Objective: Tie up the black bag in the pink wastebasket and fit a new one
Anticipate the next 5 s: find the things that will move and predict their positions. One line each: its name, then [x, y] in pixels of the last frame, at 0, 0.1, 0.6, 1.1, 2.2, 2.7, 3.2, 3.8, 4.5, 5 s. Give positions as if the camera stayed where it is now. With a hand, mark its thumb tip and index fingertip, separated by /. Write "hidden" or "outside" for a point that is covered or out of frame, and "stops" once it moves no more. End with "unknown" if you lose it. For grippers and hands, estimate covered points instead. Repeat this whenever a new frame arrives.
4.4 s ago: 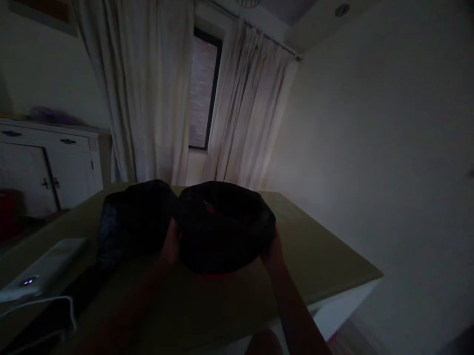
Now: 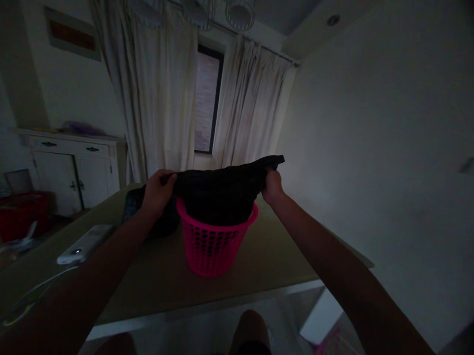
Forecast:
black trash bag: [220, 194] [220, 192] [220, 193] [219, 196] [217, 203] [218, 206] [220, 204] [217, 205] [217, 210] [221, 187]
left hand: [181, 176]/[178, 176] [177, 170]/[173, 168] [166, 170]/[161, 163] [188, 161]/[190, 166] [211, 162]/[215, 172] [223, 174]/[224, 179] unknown
right hand: [262, 166]/[259, 165] [261, 166]/[258, 165] [271, 171]/[271, 166] [262, 174]/[258, 175] [223, 175]/[223, 170] [212, 190]/[214, 189] [216, 176]/[217, 185] [217, 197]/[212, 189] [232, 189]/[243, 197] [234, 157]/[234, 160]

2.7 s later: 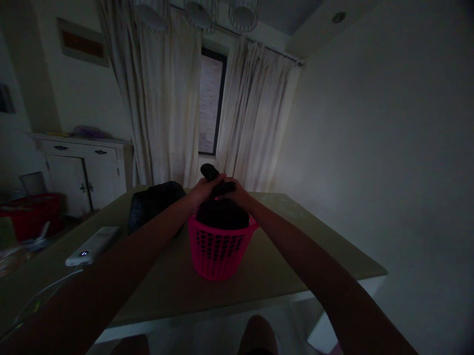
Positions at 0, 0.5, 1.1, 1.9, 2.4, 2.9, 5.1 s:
black trash bag: [221, 209] [223, 207] [221, 208] [221, 214] [225, 190] [303, 173] [283, 247]
right hand: [215, 193]/[218, 191] [219, 178]/[220, 187] [221, 200]/[216, 191] [236, 191]/[247, 200] [238, 159]/[238, 162] [323, 137]/[325, 137] [235, 214]/[240, 203]

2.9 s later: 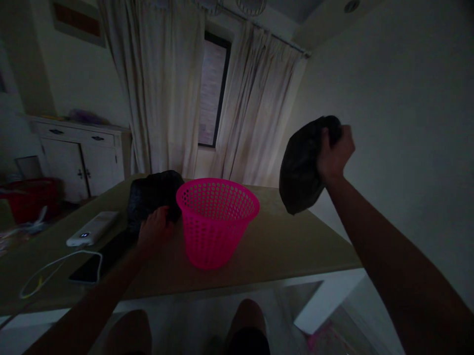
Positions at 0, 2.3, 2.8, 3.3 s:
black trash bag: [304, 166] [282, 232] stops
black trash bag: [154, 198] hidden [226, 121] [236, 172]
right hand: [326, 129]/[328, 130] [236, 201]/[241, 192] [258, 151]/[258, 140] [283, 157]/[277, 163]

